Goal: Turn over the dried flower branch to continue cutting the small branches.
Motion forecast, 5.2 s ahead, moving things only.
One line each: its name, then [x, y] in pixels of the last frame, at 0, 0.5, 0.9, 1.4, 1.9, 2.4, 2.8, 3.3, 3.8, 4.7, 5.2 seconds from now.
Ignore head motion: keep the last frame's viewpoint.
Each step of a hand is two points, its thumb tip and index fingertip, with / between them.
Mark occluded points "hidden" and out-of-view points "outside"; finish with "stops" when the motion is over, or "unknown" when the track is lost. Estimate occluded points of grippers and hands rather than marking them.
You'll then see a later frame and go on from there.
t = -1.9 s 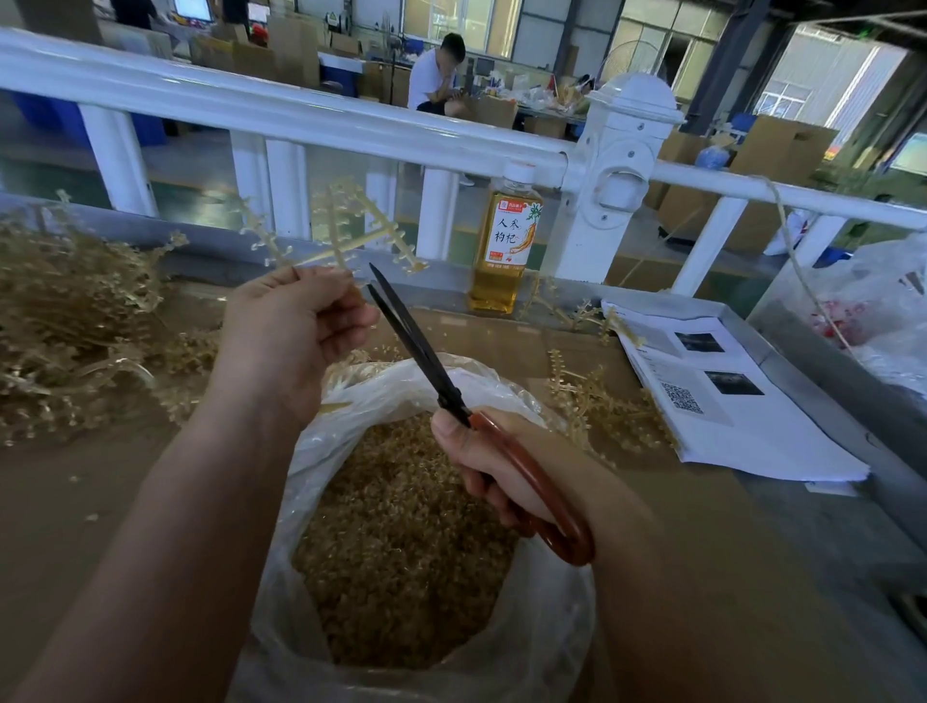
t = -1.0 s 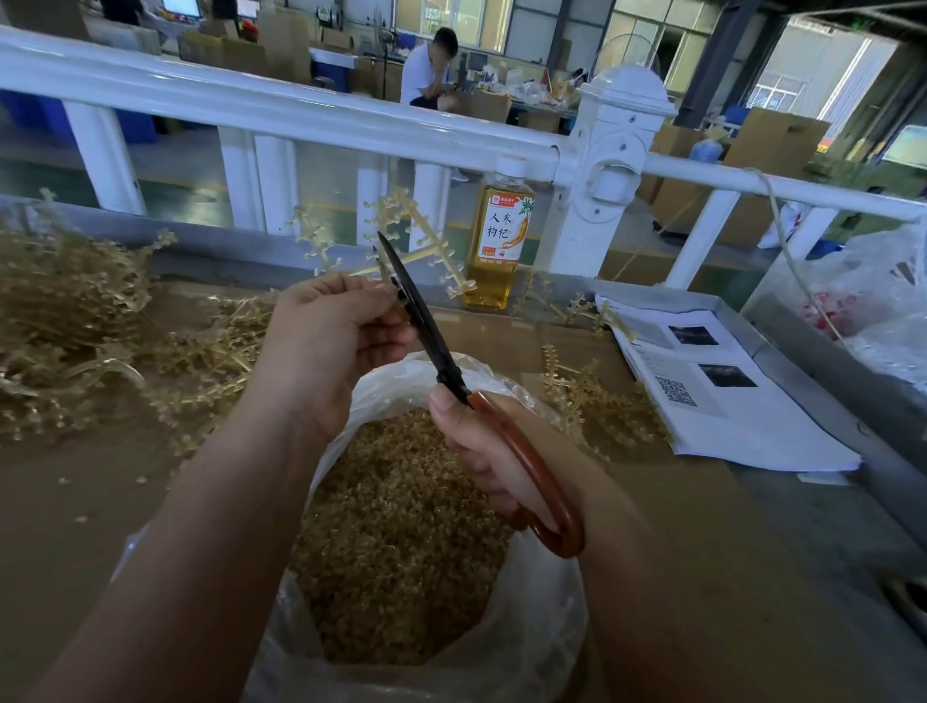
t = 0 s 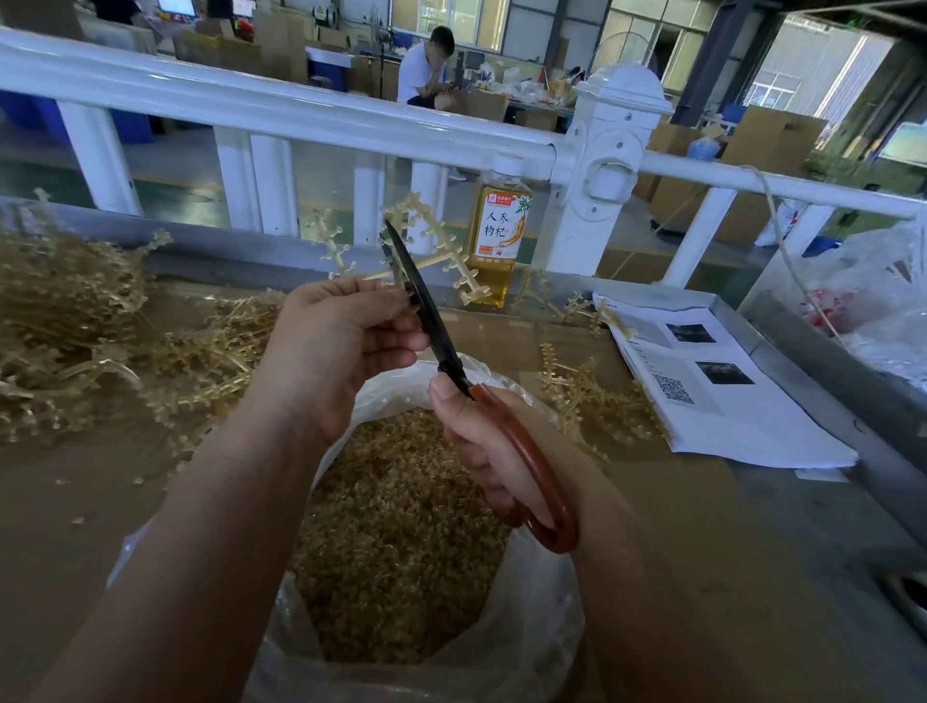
red-handled scissors: [469, 391] [476, 386] [477, 386] [464, 393] [458, 400] [479, 392] [475, 401] [542, 347] [537, 343] [527, 355] [476, 400]
golden dried flower branch: [404, 264] [415, 271] [415, 271] [412, 278] [341, 290] [419, 322] [425, 337] [460, 364] [472, 368] [413, 321] [389, 311]
left hand: [406, 296]/[414, 303] [409, 288]/[420, 309] [413, 282]/[397, 318] [397, 291]/[399, 306] [353, 293]/[348, 300] [419, 350]/[426, 346] [439, 375]/[439, 368] [459, 393]/[455, 396] [470, 408]/[468, 386] [413, 327]/[412, 341] [392, 316]/[391, 324]
right hand: [432, 366]/[449, 423] [444, 383]/[442, 435] [426, 363]/[441, 428] [413, 372]/[450, 440] [420, 387]/[426, 435] [433, 372]/[447, 441] [429, 372]/[449, 442] [463, 365]/[494, 371] [458, 379]/[496, 363] [482, 337]/[472, 383] [437, 386]/[442, 433]

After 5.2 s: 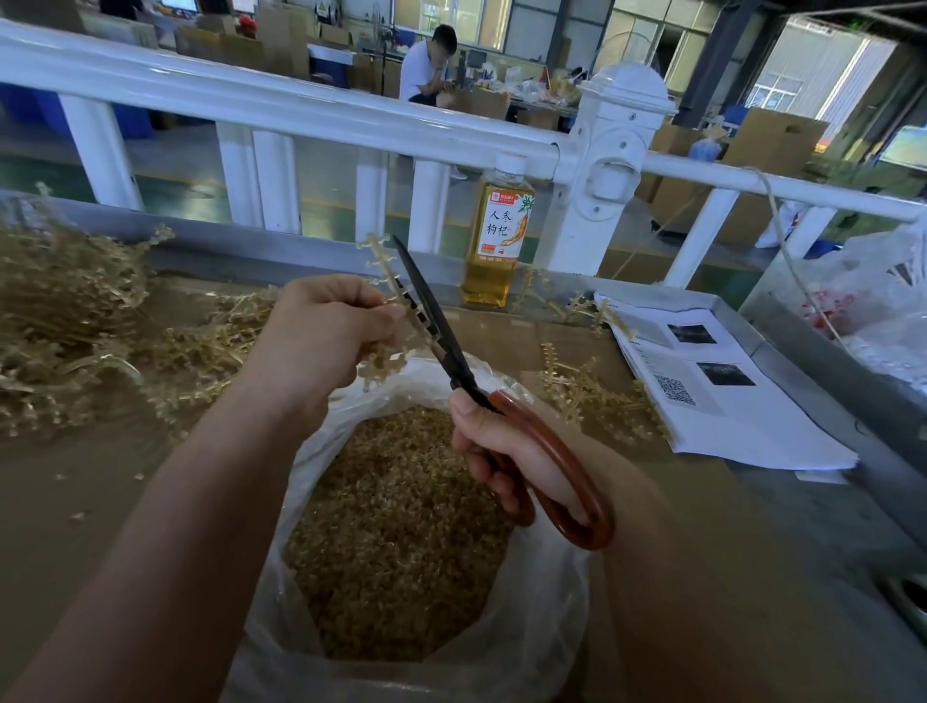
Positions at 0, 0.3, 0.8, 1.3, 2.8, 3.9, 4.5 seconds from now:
golden dried flower branch: [395, 307] [398, 315] [400, 313] [393, 312] [406, 330] [414, 329] [422, 329]
left hand: [398, 313]/[397, 321] [398, 315]/[394, 322] [406, 318]/[400, 325] [402, 319]/[402, 323] [414, 334]/[425, 340] [421, 309]/[434, 330] [424, 311]/[437, 328]
right hand: [444, 383]/[448, 430] [445, 397]/[444, 435] [444, 387]/[447, 431] [445, 397]/[457, 446] [425, 376]/[447, 426] [427, 378]/[460, 432] [437, 394]/[403, 393]

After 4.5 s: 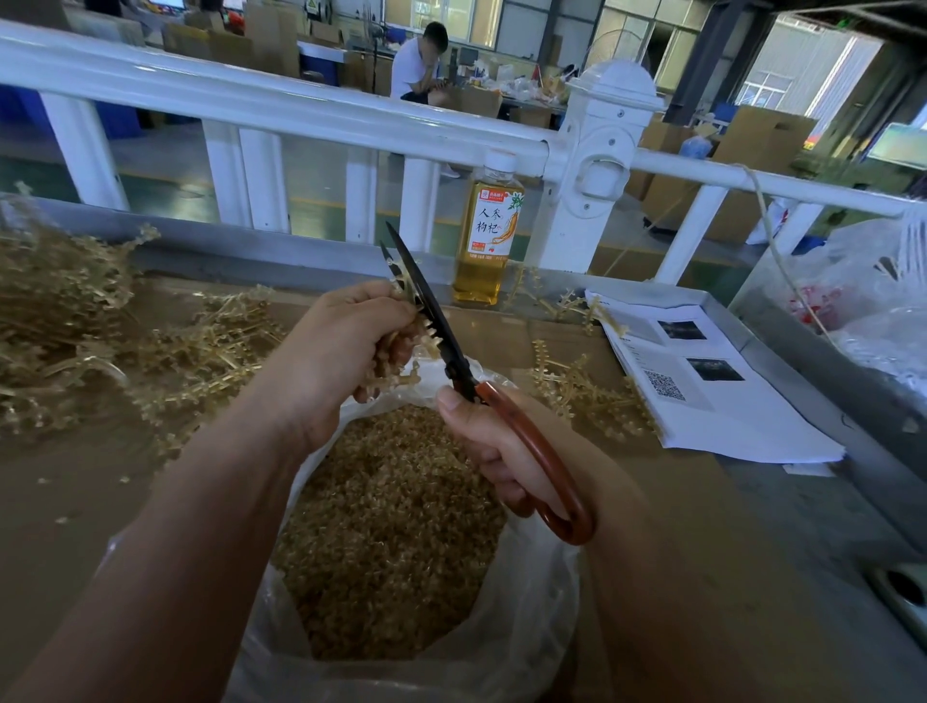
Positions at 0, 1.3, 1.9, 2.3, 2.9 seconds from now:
left hand: [409, 309]/[422, 326] [400, 287]/[412, 319] [403, 277]/[424, 308] [413, 284]/[432, 314] [414, 289]/[430, 318]
right hand: [423, 393]/[389, 392] [426, 372]/[442, 416] [427, 372]/[456, 417] unknown

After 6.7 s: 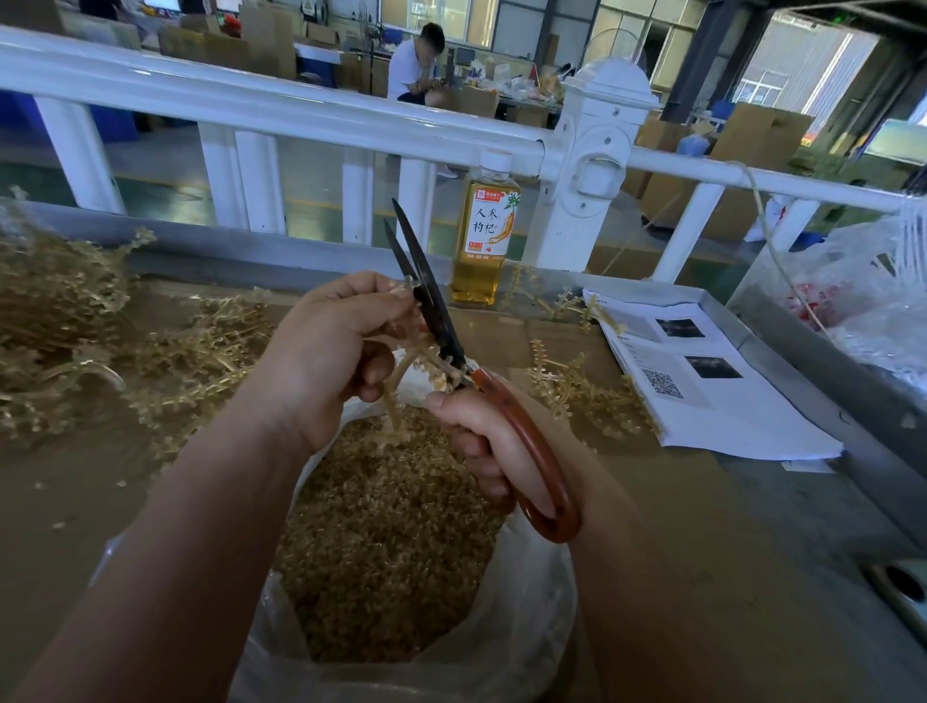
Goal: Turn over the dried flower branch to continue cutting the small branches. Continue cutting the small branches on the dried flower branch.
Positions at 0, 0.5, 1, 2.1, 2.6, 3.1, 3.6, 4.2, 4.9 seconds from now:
red-handled scissors: hidden hidden [479, 367] [566, 329] [590, 326] [570, 328] [528, 339] [451, 399] [452, 398]
golden dried flower branch: [413, 355] [412, 355] [417, 357] [472, 346] [489, 331] [474, 340] [404, 288] [331, 238] [341, 246]
left hand: [406, 295]/[409, 314] [410, 295]/[410, 317] [410, 294]/[406, 318] [417, 312]/[416, 343] [480, 423]/[471, 400] [475, 441]/[493, 429] [420, 315]/[414, 315] [367, 277]/[365, 282] [369, 287]/[365, 292]

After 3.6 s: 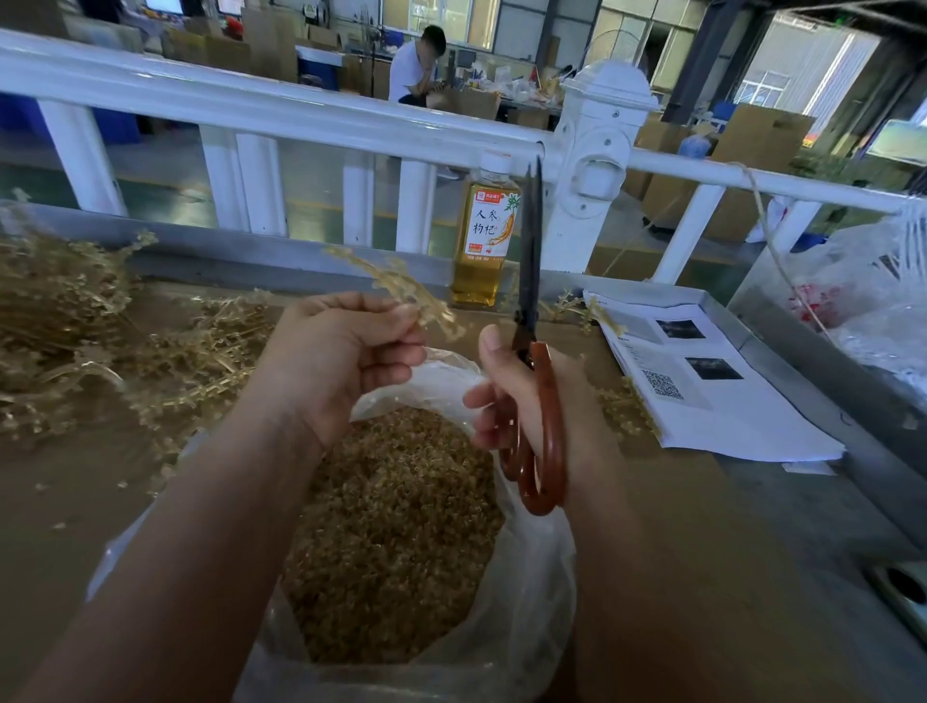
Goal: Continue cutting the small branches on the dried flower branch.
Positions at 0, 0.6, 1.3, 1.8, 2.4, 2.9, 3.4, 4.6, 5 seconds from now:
red-handled scissors: [527, 341] [450, 401] [451, 400] [452, 400] [467, 394] [462, 403] [467, 389] [443, 407] [448, 401]
golden dried flower branch: [403, 290] [330, 239] [340, 248] [331, 260] [368, 287] [373, 283] [405, 294] [383, 302] [352, 299]
left hand: [419, 317]/[413, 317] [366, 278]/[364, 284] [368, 289]/[364, 294] [361, 295]/[361, 297] [382, 317]/[393, 319] [371, 308]/[379, 307] [392, 326]/[397, 317] [356, 311]/[353, 303] [345, 307]/[350, 310]
right hand: [473, 324]/[472, 361] [402, 382]/[423, 431] [398, 387]/[428, 445] [400, 390]/[421, 451] [415, 377]/[436, 434] [425, 395]/[429, 440] [426, 382]/[436, 445] [411, 404]/[410, 435] [401, 390]/[434, 458]

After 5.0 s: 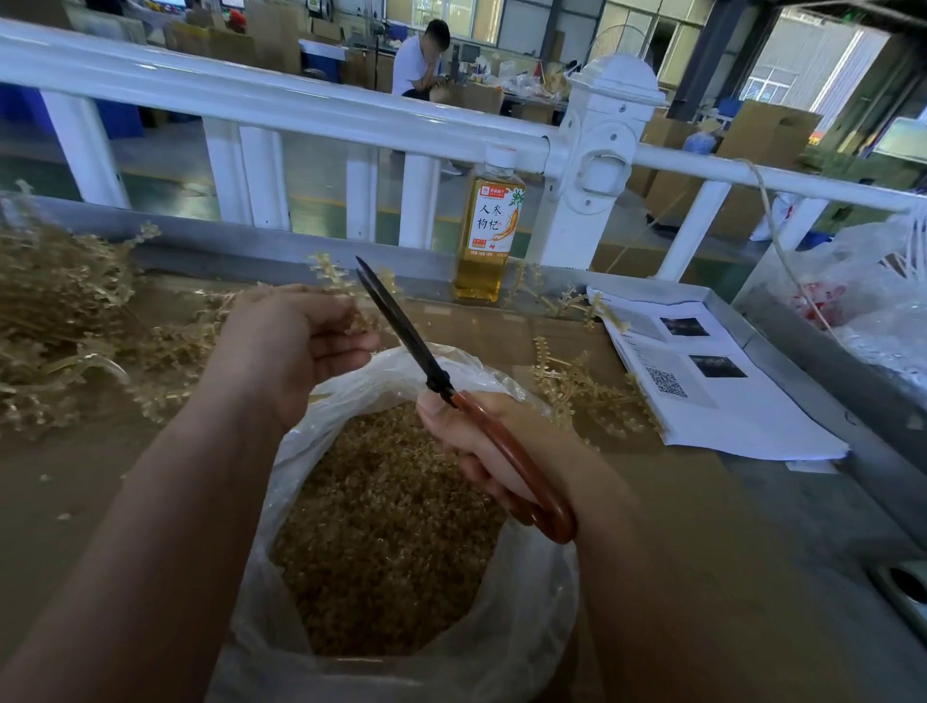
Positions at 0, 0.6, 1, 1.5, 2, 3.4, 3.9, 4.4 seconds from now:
red-handled scissors: [450, 397] [471, 400] [473, 402] [453, 396] [451, 397] [454, 388] [460, 393] [467, 381]
golden dried flower branch: [355, 294] [373, 291] [371, 297] [351, 313] [358, 323] [370, 316] [381, 316] [406, 317]
left hand: [347, 301]/[353, 305] [385, 317]/[384, 322] [389, 317]/[394, 324] [364, 299]/[359, 300] [379, 306]/[373, 306] [381, 307]/[386, 306] [377, 311]/[384, 311] [400, 317]/[409, 309]
right hand: [404, 385]/[436, 455] [428, 399]/[440, 464] [420, 397]/[443, 465] [405, 380]/[426, 447] [401, 381]/[421, 432] [408, 365]/[430, 433] [410, 377]/[432, 441] [418, 358]/[434, 425]

